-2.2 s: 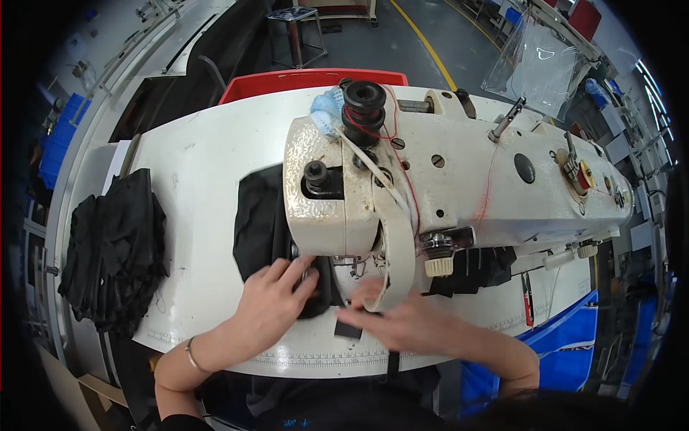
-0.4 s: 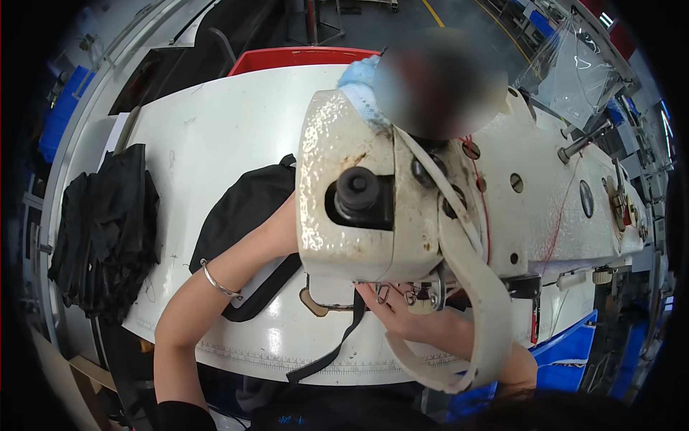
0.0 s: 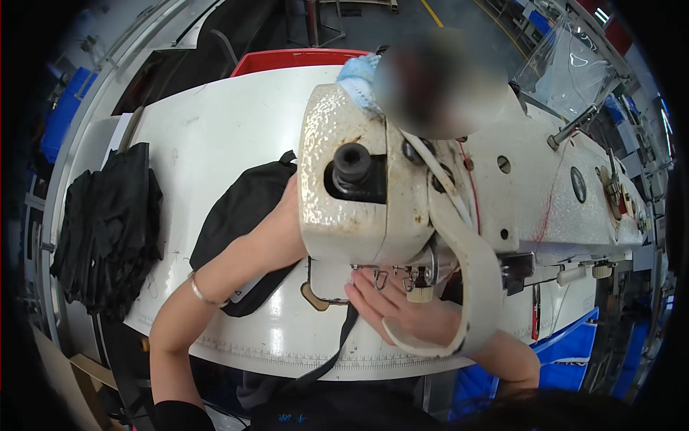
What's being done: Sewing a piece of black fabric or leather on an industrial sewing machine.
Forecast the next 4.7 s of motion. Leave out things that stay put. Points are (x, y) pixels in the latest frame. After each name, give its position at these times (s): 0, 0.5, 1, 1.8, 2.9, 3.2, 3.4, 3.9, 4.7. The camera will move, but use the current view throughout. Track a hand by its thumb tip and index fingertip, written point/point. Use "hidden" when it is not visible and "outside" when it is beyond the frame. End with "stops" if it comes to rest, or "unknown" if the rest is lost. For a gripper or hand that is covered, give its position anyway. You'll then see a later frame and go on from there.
black fabric pouch with white label: (245, 218) (270, 229) (253, 247) (255, 232) (270, 252) (271, 251) (267, 256) (259, 233) (234, 235)
black zipper strip: (342, 339) (352, 326) (346, 361) (346, 361) (354, 341) (356, 394) (356, 394) (353, 315) (348, 328)
left hand: (328, 229)/(346, 192) (222, 270)/(226, 246) (182, 250)/(200, 249) (284, 277)/(279, 268) (322, 282)/(329, 274) (311, 302)/(325, 285) (316, 306)/(329, 292) (321, 258)/(334, 236) (317, 278)/(334, 263)
right hand: (377, 311)/(358, 295) (339, 388)/(321, 384) (288, 265)/(290, 250) (312, 287)/(318, 276) (339, 357)/(330, 326) (359, 285)/(343, 261) (329, 281)/(304, 253) (357, 376)/(337, 341) (351, 296)/(349, 286)

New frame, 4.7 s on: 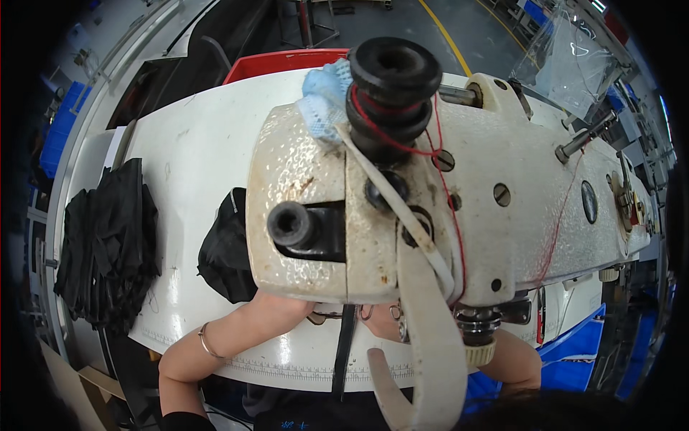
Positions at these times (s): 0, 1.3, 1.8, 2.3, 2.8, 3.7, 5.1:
black fabric pouch with white label: (228, 250) (207, 266) (221, 270) (230, 280) (233, 241) (249, 242) (253, 249)
left hand: (314, 289)/(331, 274) (303, 296)/(317, 283) (316, 304)/(332, 289) (329, 313)/(341, 288) (324, 294)/(340, 278) (323, 291)/(335, 281) (322, 297)/(333, 278)
right hand: (350, 304)/(349, 295) (365, 313)/(372, 302) (365, 315)/(360, 302) (367, 322)/(361, 314) (353, 310)/(346, 295) (378, 303)/(373, 290) (370, 307)/(358, 294)

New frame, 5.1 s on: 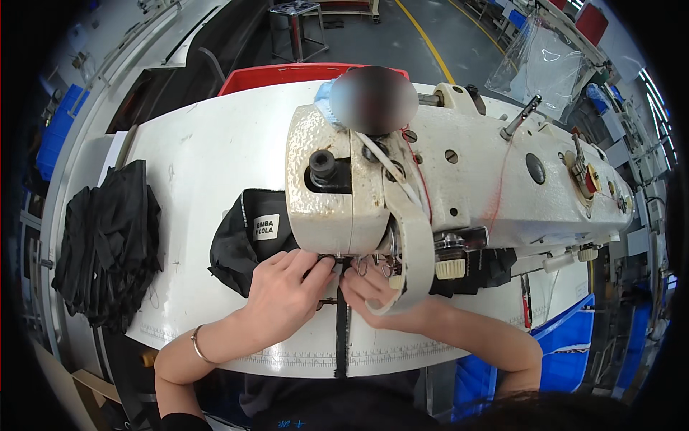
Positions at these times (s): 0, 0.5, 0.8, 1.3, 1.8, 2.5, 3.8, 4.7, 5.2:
black fabric pouch with white label: (256, 239) (232, 257) (226, 270) (221, 259) (304, 298) (290, 279) (296, 285) (303, 298) (265, 247)
black zipper strip: (342, 321) (345, 336) (344, 340) (345, 324) (352, 306) stops
left hand: (319, 284)/(329, 265) (322, 304)/(338, 290) (324, 309)/(337, 293) (320, 295)/(332, 283) (324, 374)/(319, 369) (302, 356)/(288, 335) (299, 334)/(296, 325) (324, 374)/(334, 372) (242, 223)/(251, 227)
right hand: (363, 296)/(351, 283) (367, 317)/(360, 310) (362, 326)/(359, 320) (362, 301)/(358, 291) (370, 361)/(357, 348) (365, 359)/(356, 348) (358, 362)/(349, 350) (368, 368)/(359, 358) (369, 364)/(361, 358)

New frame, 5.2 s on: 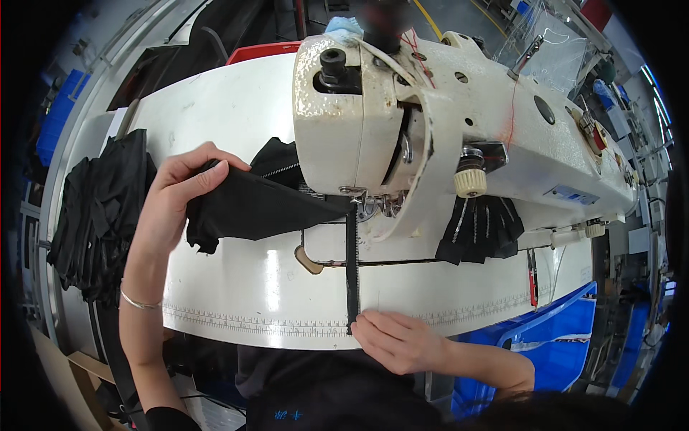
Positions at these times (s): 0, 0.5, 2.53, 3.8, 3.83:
black fabric pouch with white label: (264, 199) (278, 238) hidden hidden hidden
left hand: (240, 172)/(250, 179) (242, 216)/(255, 213) (328, 276)/(345, 258) (314, 262)/(337, 247) (314, 262)/(337, 247)
right hand: (370, 336)/(362, 330) (372, 340)/(363, 327) (356, 290)/(347, 264) (373, 269)/(367, 252) (372, 268)/(367, 251)

